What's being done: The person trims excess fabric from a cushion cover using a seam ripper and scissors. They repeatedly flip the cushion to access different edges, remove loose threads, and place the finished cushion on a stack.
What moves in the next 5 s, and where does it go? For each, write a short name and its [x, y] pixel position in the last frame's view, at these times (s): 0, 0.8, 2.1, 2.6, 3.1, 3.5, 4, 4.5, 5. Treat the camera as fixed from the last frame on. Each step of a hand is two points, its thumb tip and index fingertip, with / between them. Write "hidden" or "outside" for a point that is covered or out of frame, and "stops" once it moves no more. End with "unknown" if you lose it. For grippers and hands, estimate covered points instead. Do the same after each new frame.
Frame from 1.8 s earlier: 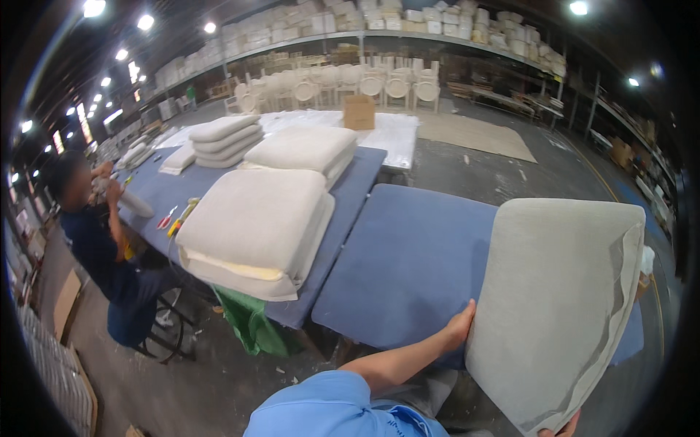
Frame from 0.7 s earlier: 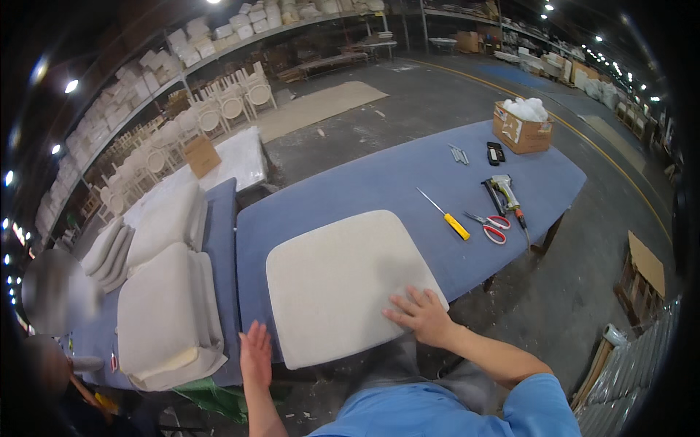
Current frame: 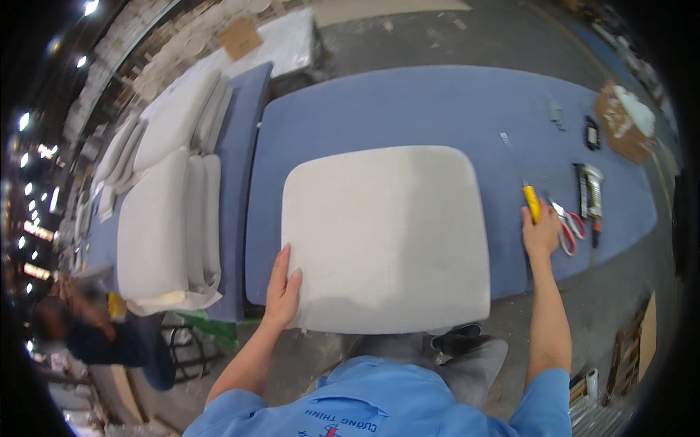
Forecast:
long yellow-handled screwdriver: [525, 182] [524, 187] [474, 344] [478, 343] [484, 338] [488, 334] [491, 310] [487, 311] [484, 308]
left hand: [299, 274]/[287, 247] [290, 284]/[279, 255] [411, 336]/[413, 296] [412, 334]/[420, 287] [409, 334]/[421, 288] [410, 335]/[422, 289] [409, 334]/[422, 289] [408, 331]/[423, 286] [407, 329]/[422, 286]
right hand: [530, 210]/[543, 199] [528, 208]/[538, 203] [486, 362]/[491, 347] [497, 357]/[498, 340] [509, 354]/[511, 333] [514, 350]/[515, 326] [518, 319]/[516, 303] [511, 317]/[504, 303] [508, 309]/[499, 303]

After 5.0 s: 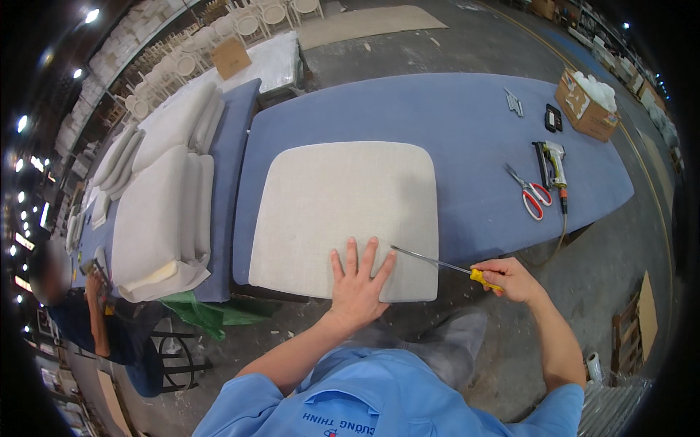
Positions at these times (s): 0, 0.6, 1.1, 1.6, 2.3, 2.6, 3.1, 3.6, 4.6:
long yellow-handled screwdriver: [455, 268] [456, 274] [463, 272] [455, 281] [456, 284] [454, 289] [462, 344] [495, 297] [499, 193]
left hand: [385, 302]/[394, 253] [388, 301]/[394, 253] [392, 279]/[385, 248] [393, 281]/[387, 252] [397, 277]/[391, 244] [400, 271]/[398, 239] [413, 322]/[417, 313] [360, 318]/[365, 309] [253, 264]/[254, 252]
right hand: [482, 274]/[473, 271] [481, 279]/[470, 277] [491, 283]/[484, 270] [475, 293]/[468, 288] [472, 287]/[468, 299] [468, 289]/[458, 303] [481, 350]/[472, 354] [480, 318]/[483, 316] [487, 217]/[495, 210]

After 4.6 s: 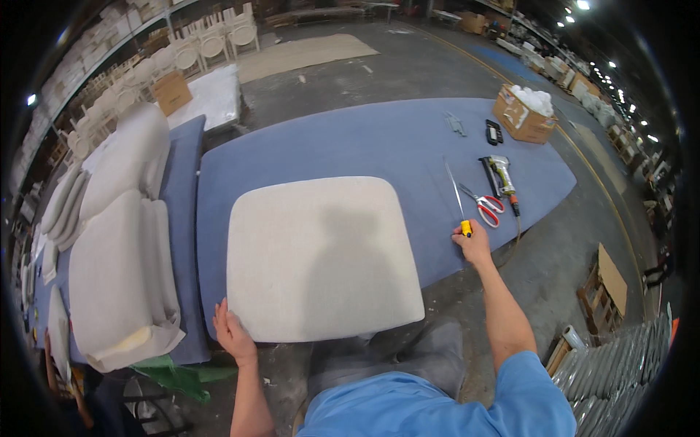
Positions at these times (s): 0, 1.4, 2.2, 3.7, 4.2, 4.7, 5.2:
long yellow-handled screwdriver: [462, 212] [450, 275] [477, 256] [398, 321] [389, 318] [390, 308] [383, 298]
left hand: [229, 313]/[227, 299] [244, 300]/[237, 286] [304, 329]/[275, 310] [312, 318]/[296, 293] [319, 307]/[309, 285] [319, 314]/[311, 293] [316, 321]/[309, 302]
right hand: [453, 235]/[459, 228] [430, 288]/[435, 289] [455, 267]/[464, 268] [417, 350]/[413, 324] [416, 339]/[407, 315] [422, 327]/[405, 308] [434, 312]/[407, 299]

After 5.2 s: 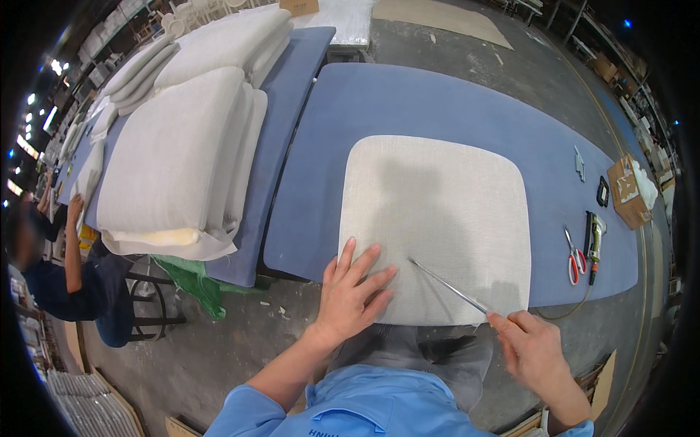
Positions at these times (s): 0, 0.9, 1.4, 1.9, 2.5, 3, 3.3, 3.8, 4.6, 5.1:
long yellow-handled screwdriver: [472, 304] [470, 305] [464, 299] [476, 290] [473, 287] [462, 306] [464, 315] [463, 313] [447, 317] [436, 325]
left hand: [388, 294]/[391, 271] [388, 289]/[401, 261] [388, 288]/[403, 261] [392, 280]/[403, 254] [392, 279]/[402, 254] [384, 284]/[396, 258] [385, 284]/[396, 258] [385, 283]/[396, 258] [385, 283]/[398, 258] [395, 272]/[409, 247]
right hand: [508, 340]/[496, 317] [495, 335]/[490, 318] [492, 323]/[487, 309] [493, 308]/[490, 294] [490, 304]/[487, 297] [479, 328]/[480, 310] [476, 341]/[483, 320] [474, 342]/[482, 320] [463, 335]/[457, 330] [447, 334]/[429, 343]

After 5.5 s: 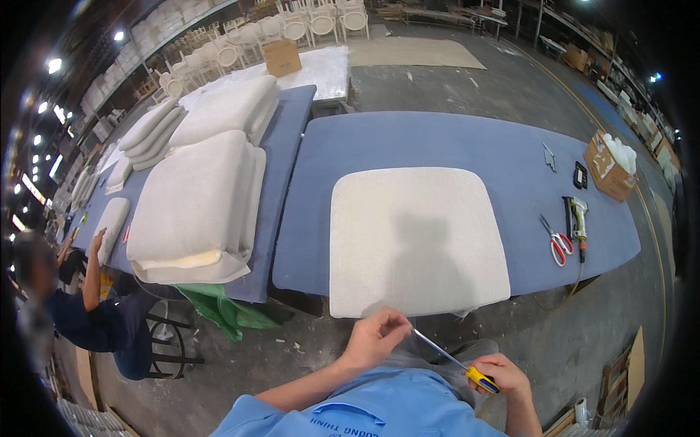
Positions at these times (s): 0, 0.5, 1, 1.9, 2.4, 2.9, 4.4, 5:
light grey fabric-covered seat cushion: [417, 241] [417, 241] [417, 241] [417, 241] [417, 241] [422, 242] [443, 174] [488, 189]
long yellow-handled screwdriver: [458, 364] [490, 386] [504, 365] [516, 303] [524, 232] [537, 240] stops
left hand: [404, 329]/[404, 324] [394, 307]/[399, 298] [442, 314]/[442, 283] [478, 302]/[489, 275] [315, 296]/[318, 289] [321, 265]/[317, 248] [338, 171]/[317, 141] [391, 202]/[395, 160]
right hand: [476, 364]/[466, 374] [501, 394]/[496, 393] [512, 379]/[504, 377] [510, 318]/[512, 312] [523, 241]/[526, 235] [513, 248]/[504, 244] [571, 161]/[552, 162] [581, 161]/[564, 161]

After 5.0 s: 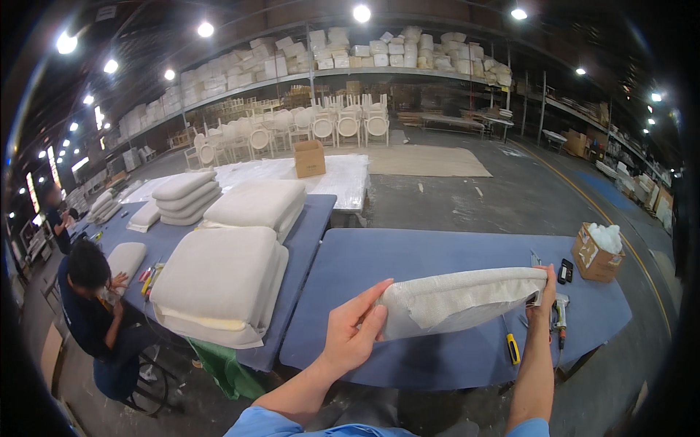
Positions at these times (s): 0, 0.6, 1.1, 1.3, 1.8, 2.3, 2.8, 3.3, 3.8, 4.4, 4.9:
light grey fabric-covered seat cushion: [463, 299] [452, 298] [418, 284] [418, 282] [416, 287] [407, 359] [402, 368] [414, 304] [417, 317] [385, 379] [386, 374]
left hand: [383, 309]/[389, 283] [355, 282]/[373, 271] [314, 251]/[328, 273] [300, 248]/[311, 267] [294, 254]/[310, 267] [295, 336]/[317, 339] [338, 357]/[336, 362] [293, 284]/[312, 270] [293, 304]/[324, 292] [306, 380]/[319, 382] [317, 370]/[329, 377]
right hand: [552, 263]/[536, 266] [551, 268]/[535, 269] [531, 255]/[506, 255] [532, 256]/[499, 250] [519, 271]/[497, 271] [532, 354]/[514, 343] [478, 385]/[475, 383] [526, 297]/[515, 283] [527, 305]/[512, 296] [465, 375]/[464, 368] [463, 376]/[466, 368]

